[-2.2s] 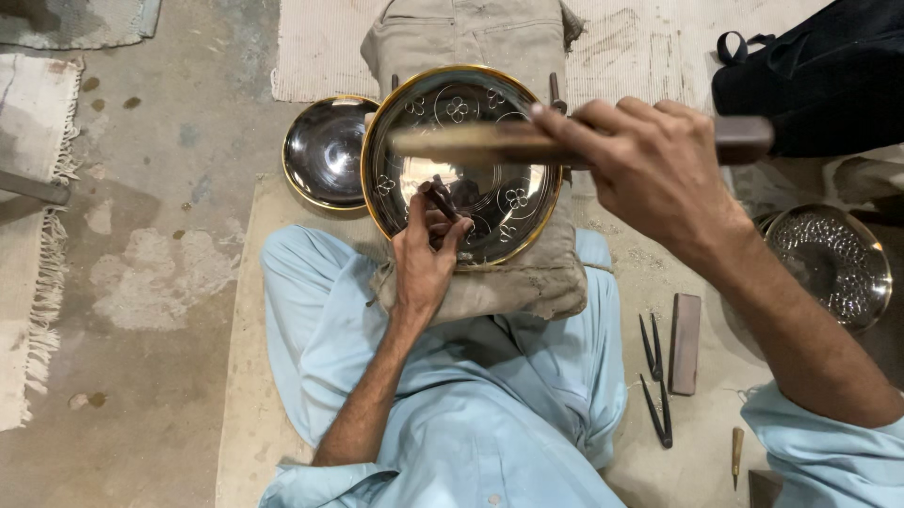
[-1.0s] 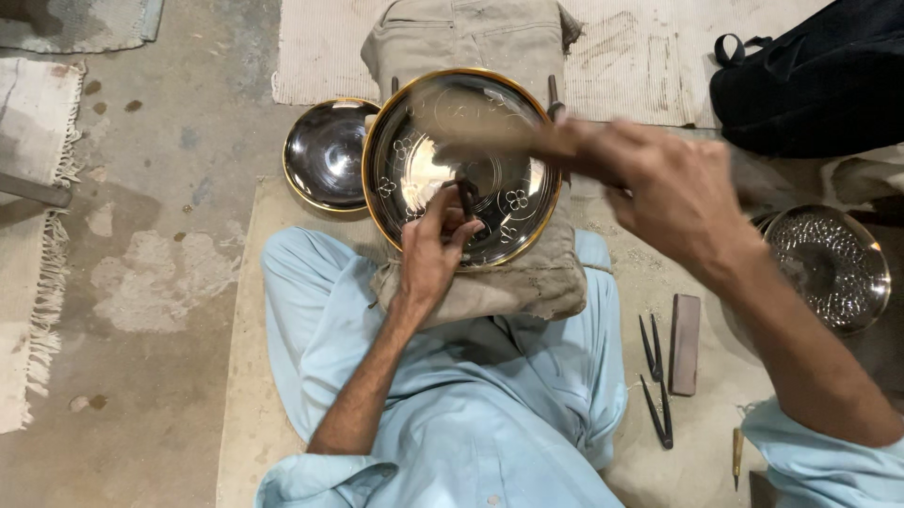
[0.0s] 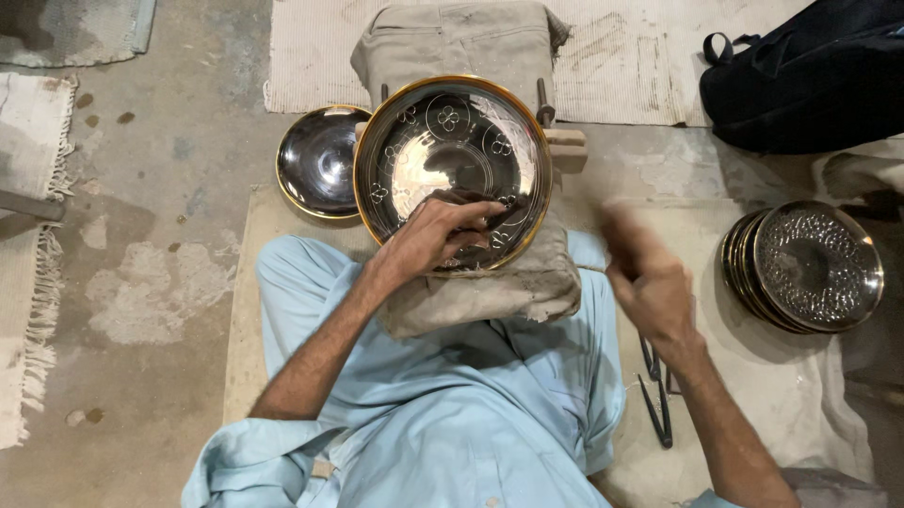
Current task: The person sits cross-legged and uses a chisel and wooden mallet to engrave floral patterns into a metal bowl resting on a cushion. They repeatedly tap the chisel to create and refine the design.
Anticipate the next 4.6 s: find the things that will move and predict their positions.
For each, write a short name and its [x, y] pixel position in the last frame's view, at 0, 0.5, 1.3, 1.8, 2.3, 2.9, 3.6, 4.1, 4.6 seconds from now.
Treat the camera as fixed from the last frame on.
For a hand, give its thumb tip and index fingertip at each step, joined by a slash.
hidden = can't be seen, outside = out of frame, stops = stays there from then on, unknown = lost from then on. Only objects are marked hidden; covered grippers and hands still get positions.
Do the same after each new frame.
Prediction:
long wooden mallet stick: [624, 247] [587, 274] [616, 287] [561, 317] [549, 329] [547, 347] [558, 295] [557, 253] [590, 181]
small dark metal chisel: [492, 216] [507, 243] [514, 227] [507, 253] [503, 261] [503, 254] [496, 223] [473, 207] [460, 192]
left hand: [482, 243]/[502, 205] [481, 253]/[516, 228] [482, 245]/[520, 216] [478, 239]/[517, 239] [475, 244]/[512, 250] [472, 241]/[512, 240] [467, 235]/[498, 214] [462, 225]/[482, 190] [450, 218]/[457, 177]
right hand: [617, 265]/[619, 212] [602, 305]/[608, 271] [574, 325]/[590, 313] [532, 353]/[565, 326] [528, 362]/[555, 341] [524, 364]/[554, 335] [544, 341]/[565, 310] [560, 307]/[576, 258] [595, 242]/[616, 169]

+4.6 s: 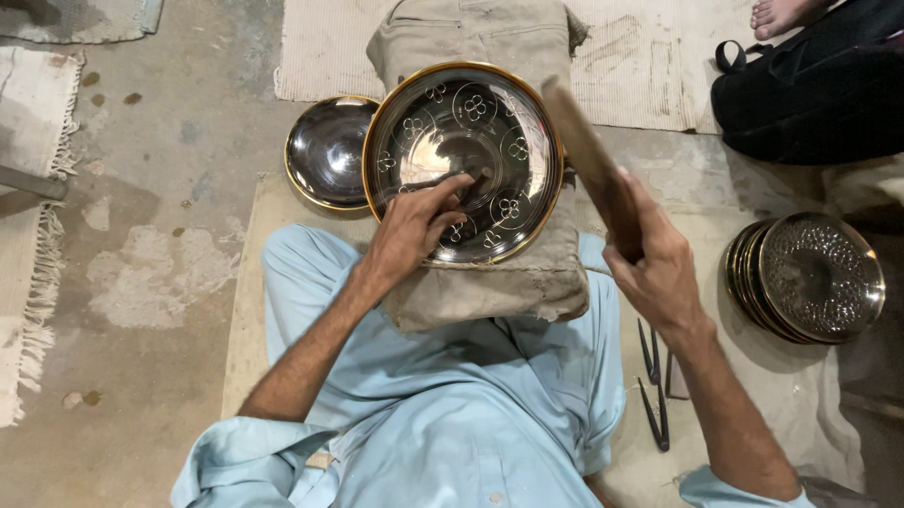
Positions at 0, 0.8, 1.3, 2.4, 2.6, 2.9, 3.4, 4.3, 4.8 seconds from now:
long wooden mallet stick: [602, 183] [559, 139] [519, 126] [607, 261] [586, 273] [595, 294] [577, 311] [593, 343] [569, 301]
small dark metal chisel: [470, 190] [442, 187] [428, 191] [498, 211] [500, 218] [501, 223] [501, 225] [517, 243] [511, 225]
left hand: [460, 217]/[469, 176] [449, 213]/[436, 174] [447, 213]/[423, 179] [471, 235]/[502, 200] [471, 234]/[506, 204] [477, 239]/[508, 211] [480, 235]/[517, 214] [486, 233]/[521, 230] [479, 228]/[517, 211]
right hand: [604, 244]/[629, 172] [585, 189]/[571, 110] [564, 164]/[528, 94] [590, 292]/[616, 261] [585, 319]/[602, 273] [581, 327]/[607, 303] [567, 347]/[593, 312] [554, 352]/[589, 334] [557, 350]/[579, 317]

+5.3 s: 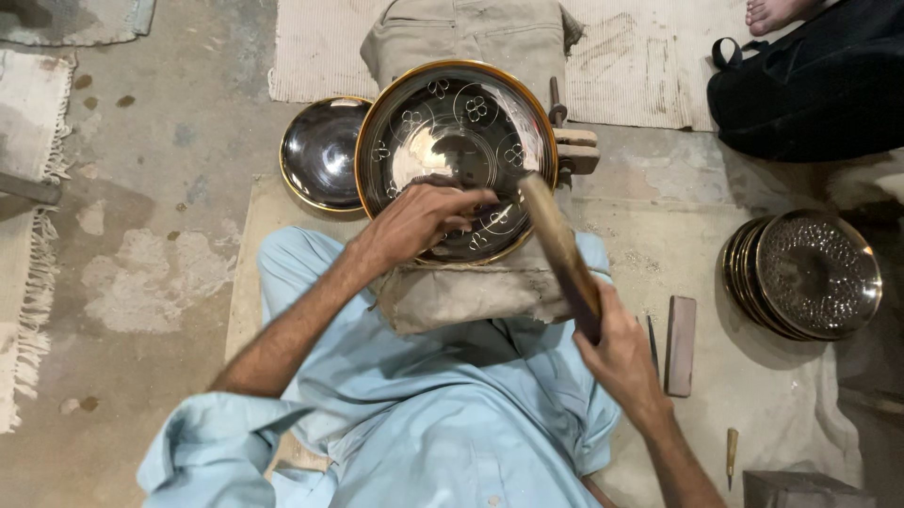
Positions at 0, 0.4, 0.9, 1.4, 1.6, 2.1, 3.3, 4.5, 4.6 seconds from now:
long wooden mallet stick: [568, 268] [570, 206] [556, 146] [569, 179] [582, 173] [599, 213] [613, 223] [590, 176] [586, 183]
small dark metal chisel: [482, 207] [448, 185] [446, 184] [460, 186] [462, 187] [470, 199] [455, 183] [450, 199] [464, 205]
left hand: [464, 225]/[491, 192] [456, 213]/[443, 169] [456, 213]/[439, 170] [458, 214]/[456, 169] [461, 217]/[464, 174] [466, 224]/[481, 185] [450, 208]/[466, 171] [452, 234]/[460, 188] [457, 238]/[470, 194]
right hand: [576, 329]/[593, 277] [596, 259]/[597, 197] [600, 199]/[576, 129] [604, 225]/[576, 164] [593, 231]/[599, 155] [597, 253]/[609, 184] [599, 255]/[618, 221] [563, 246]/[578, 207] [583, 247]/[607, 199]

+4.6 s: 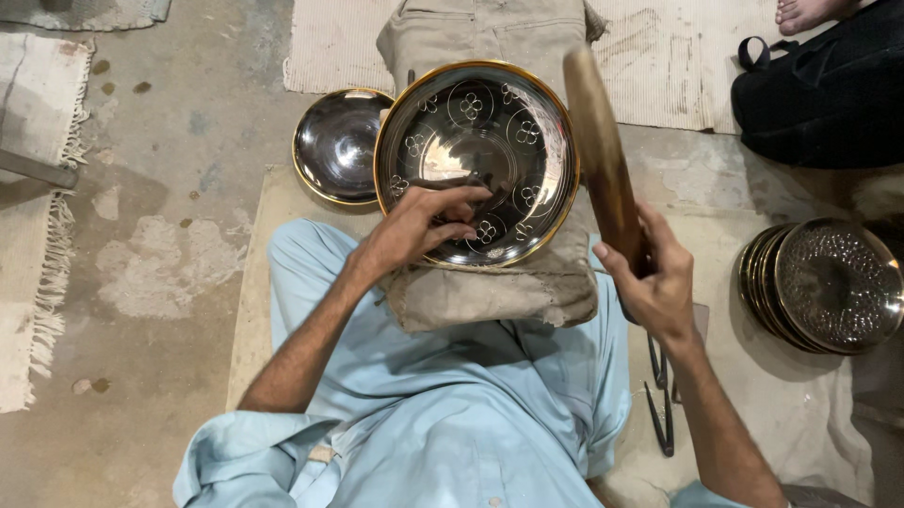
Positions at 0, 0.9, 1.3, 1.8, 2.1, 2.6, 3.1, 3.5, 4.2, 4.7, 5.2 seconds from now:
long wooden mallet stick: [609, 183] [616, 263] [598, 269] [587, 248] [590, 233] [596, 181] [594, 141] [589, 199] [638, 199] [639, 187] [593, 190]
small dark metal chisel: [482, 202] [493, 226] [492, 227] [492, 213] [481, 205] [433, 178] [459, 190] [493, 205] [491, 205] [490, 199] [450, 195]
left hand: [473, 234]/[489, 190] [470, 240]/[507, 211] [466, 240]/[500, 214] [468, 237]/[492, 197] [467, 234]/[482, 191] [444, 210]/[427, 163] [473, 229]/[463, 176] [484, 237]/[498, 191] [483, 236]/[498, 193] [478, 232]/[489, 185] [467, 224]/[443, 182]
right hand: [602, 249]/[630, 201] [596, 304]/[636, 253] [603, 308]/[620, 251] [609, 292]/[618, 241] [615, 286]/[618, 220] [576, 225]/[595, 195] [573, 193]/[597, 152] [599, 251]/[612, 195] [631, 251]/[654, 190] [630, 241]/[646, 170] [618, 231]/[604, 171]

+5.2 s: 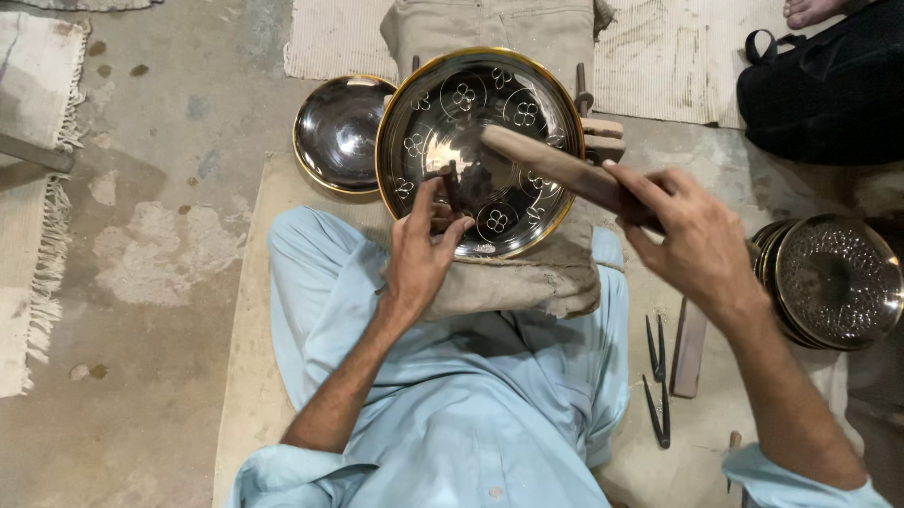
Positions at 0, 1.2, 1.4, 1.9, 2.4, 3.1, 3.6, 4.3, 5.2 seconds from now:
long wooden mallet stick: [600, 186] [590, 134] [610, 148] [592, 140] [597, 143] [640, 216] [619, 224] [604, 157] [573, 125]
small dark metal chisel: [453, 189] [448, 192] [451, 191] [468, 191] [474, 191] [500, 208] [457, 182] [450, 194] [453, 185]
left hand: [471, 219]/[447, 175] [472, 217]/[448, 184] [470, 219]/[450, 177] [474, 222]/[461, 176] [477, 221]/[469, 176] [491, 237]/[509, 191] [464, 216]/[450, 165] [463, 219]/[444, 174] [466, 220]/[449, 179]
right hand: [624, 227]/[613, 167] [602, 139]/[547, 103] [616, 154]/[560, 124] [632, 179]/[596, 107] [631, 196]/[599, 129] [627, 258]/[645, 205] [637, 269]/[640, 206] [609, 173]/[560, 134] [601, 169]/[579, 93]

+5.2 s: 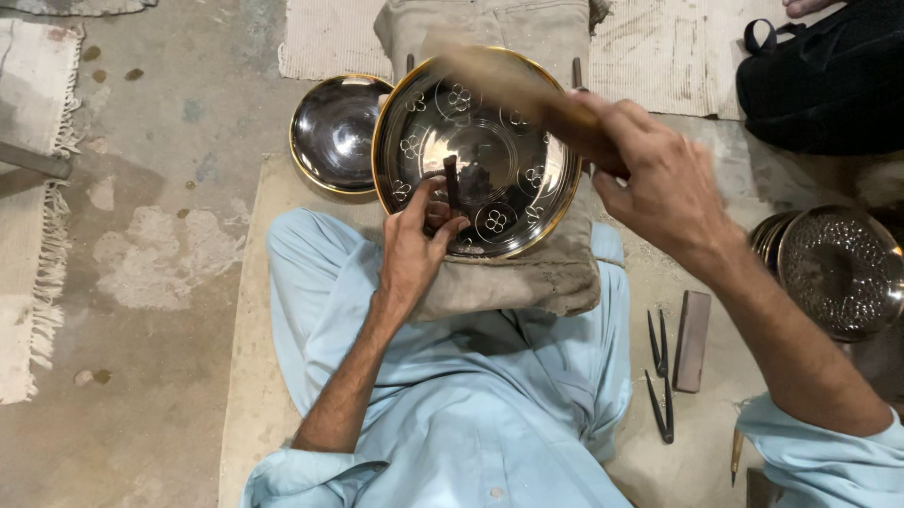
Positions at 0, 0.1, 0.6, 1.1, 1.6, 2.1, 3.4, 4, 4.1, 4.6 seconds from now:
long wooden mallet stick: [572, 124] [600, 165] [611, 186] [626, 235] [613, 268] [621, 225] [567, 130] [608, 146] [599, 147] [705, 157]
small dark metal chisel: [452, 185] [455, 189] [470, 190] [508, 211] [505, 220] [492, 202] [433, 185] [434, 185] [441, 187] [506, 196]
left hand: [465, 220]/[448, 179] [466, 222]/[450, 178] [474, 226]/[465, 180] [480, 233]/[512, 199] [470, 236]/[512, 209] [472, 230]/[496, 190] [454, 216]/[429, 176] [454, 218]/[429, 177] [459, 211]/[434, 169] [484, 224]/[510, 184]
right hand: [600, 168]/[577, 92] [619, 180]/[567, 137] [631, 215]/[596, 168] [629, 280]/[649, 223] [620, 301]/[639, 249] [627, 261]/[642, 203] [595, 154]/[554, 100] [602, 153]/[548, 136] [612, 159]/[552, 122] [593, 243]/[616, 201]

